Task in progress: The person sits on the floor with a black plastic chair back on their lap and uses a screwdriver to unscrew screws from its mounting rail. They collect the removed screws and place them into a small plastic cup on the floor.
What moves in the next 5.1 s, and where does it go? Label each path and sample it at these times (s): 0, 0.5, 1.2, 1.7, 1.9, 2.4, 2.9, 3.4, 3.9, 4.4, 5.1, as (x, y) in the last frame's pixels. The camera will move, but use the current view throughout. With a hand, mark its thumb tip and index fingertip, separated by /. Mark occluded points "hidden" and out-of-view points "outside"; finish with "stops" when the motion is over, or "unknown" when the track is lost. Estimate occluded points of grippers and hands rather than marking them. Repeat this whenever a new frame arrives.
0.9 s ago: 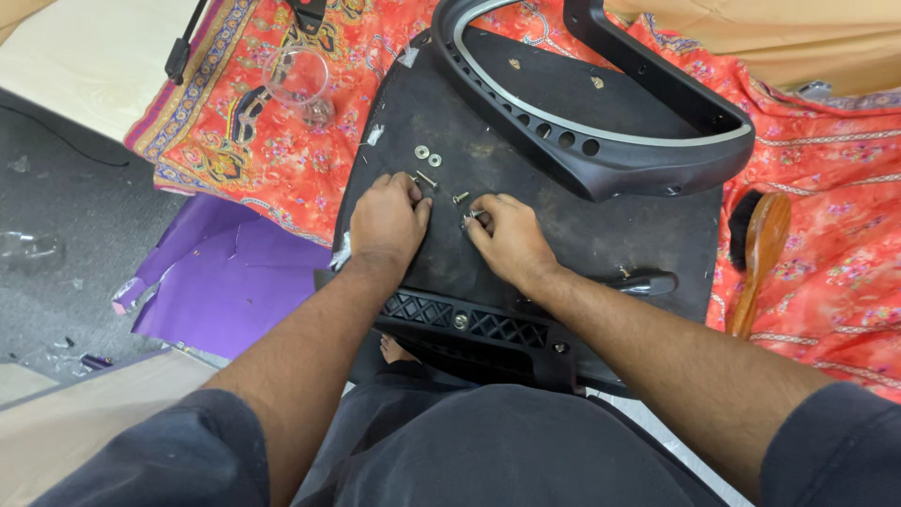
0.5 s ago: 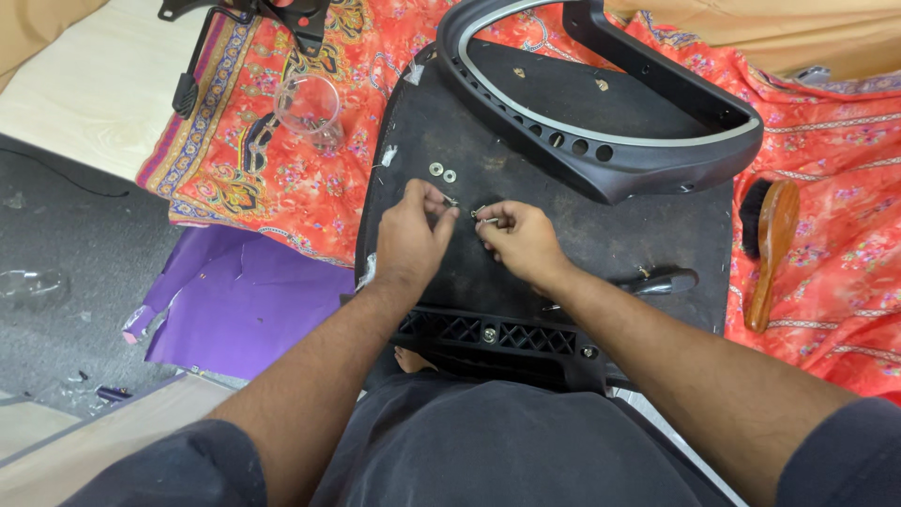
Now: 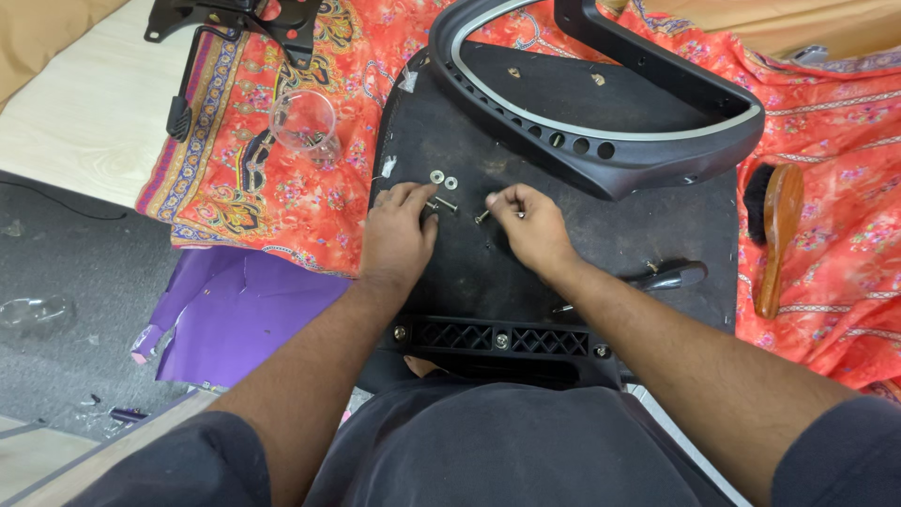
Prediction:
handful of metal screws: (515, 214) (496, 214) (485, 209) (474, 194) (466, 193) (447, 192) (392, 167) (338, 135) (324, 154) stops
left hand: (434, 214)/(434, 190) (467, 206)/(465, 196) (465, 194)/(465, 181) (434, 192)/(428, 176) (442, 192)/(432, 182) (427, 176)/(423, 174) (295, 171)/(294, 174) (288, 146)/(278, 115) (271, 168)/(263, 151) (304, 192)/(297, 192) (298, 193)/(291, 190)
right hand: (491, 202)/(494, 214) (499, 186)/(479, 200) (484, 169)/(468, 187) (448, 191)/(450, 172) (448, 198)/(456, 189) (432, 159)/(424, 166) (386, 115)/(362, 138) (350, 46)/(306, 99) (363, 38)/(316, 69) (427, 139)/(393, 166) (437, 160)/(411, 188)

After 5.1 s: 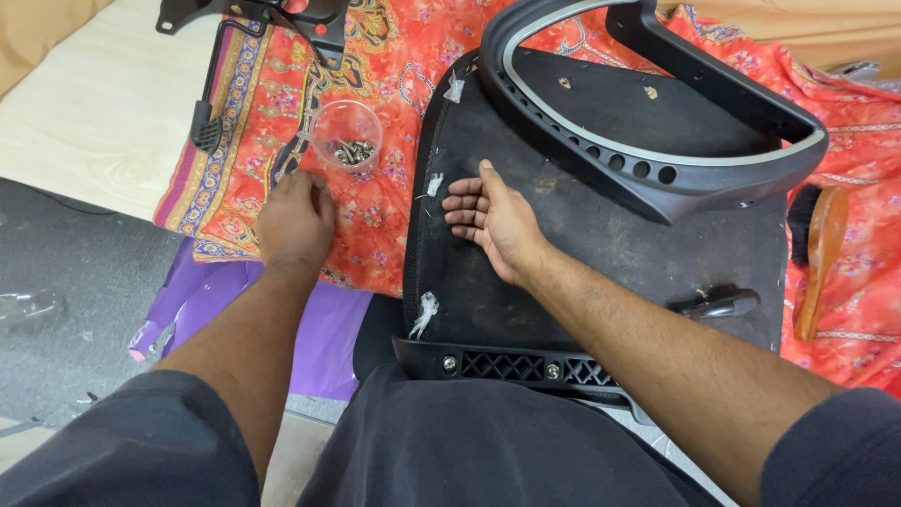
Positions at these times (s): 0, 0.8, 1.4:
left hand: (326, 191)/(318, 187) (339, 197)/(323, 196) (355, 188)/(351, 183)
right hand: (488, 164)/(455, 191) (471, 163)/(443, 189) (451, 152)/(408, 183)

